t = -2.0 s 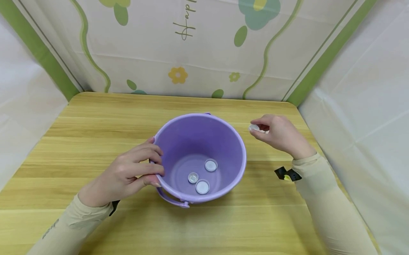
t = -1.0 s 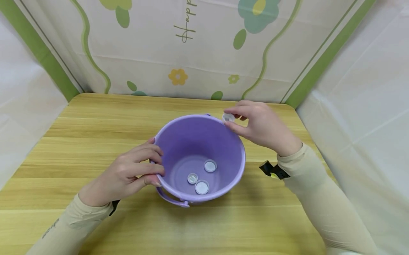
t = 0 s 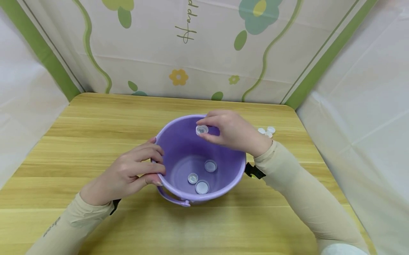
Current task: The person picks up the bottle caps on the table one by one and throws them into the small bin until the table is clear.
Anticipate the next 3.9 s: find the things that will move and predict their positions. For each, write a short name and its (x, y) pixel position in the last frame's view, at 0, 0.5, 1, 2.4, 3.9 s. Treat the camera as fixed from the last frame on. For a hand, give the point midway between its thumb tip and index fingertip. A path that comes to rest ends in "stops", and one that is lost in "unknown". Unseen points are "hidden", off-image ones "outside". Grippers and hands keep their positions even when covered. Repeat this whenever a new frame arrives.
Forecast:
white bottle cap: (202, 130) (197, 133) (195, 135) (200, 170) (200, 170)
right hand: (198, 131) (193, 134) (192, 136) (190, 135) (264, 128)

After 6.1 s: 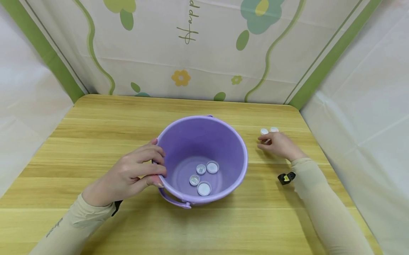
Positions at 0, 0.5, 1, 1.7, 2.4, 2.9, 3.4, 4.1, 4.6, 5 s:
white bottle cap: (265, 142) (265, 141) (265, 137) (265, 137) (265, 136) (264, 121) (250, 112) (214, 129) (200, 137) (194, 137)
right hand: (259, 143) (260, 142) (265, 137) (263, 136) (263, 137) (260, 123) (246, 115) (209, 132) (196, 139) (189, 141)

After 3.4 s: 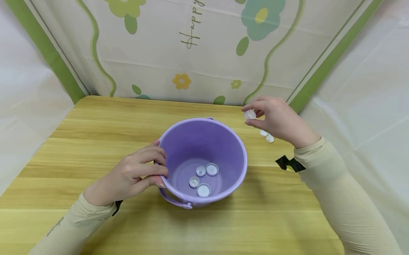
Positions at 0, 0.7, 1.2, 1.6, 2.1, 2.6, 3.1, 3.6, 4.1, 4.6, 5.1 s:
white bottle cap: (250, 115) (216, 131) (201, 138) (196, 139) (192, 141) (178, 185) stops
right hand: (246, 118) (210, 134) (197, 141) (190, 142) (186, 144) (189, 138) (244, 109) (270, 126) (276, 135) (273, 141) (271, 141)

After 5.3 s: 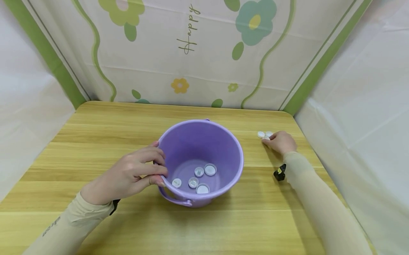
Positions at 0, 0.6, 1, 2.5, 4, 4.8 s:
white bottle cap: (266, 139) (263, 132) (255, 123) (200, 158) (185, 153) (184, 175)
right hand: (268, 141) (265, 134) (254, 124) (200, 161) (184, 155) (209, 118)

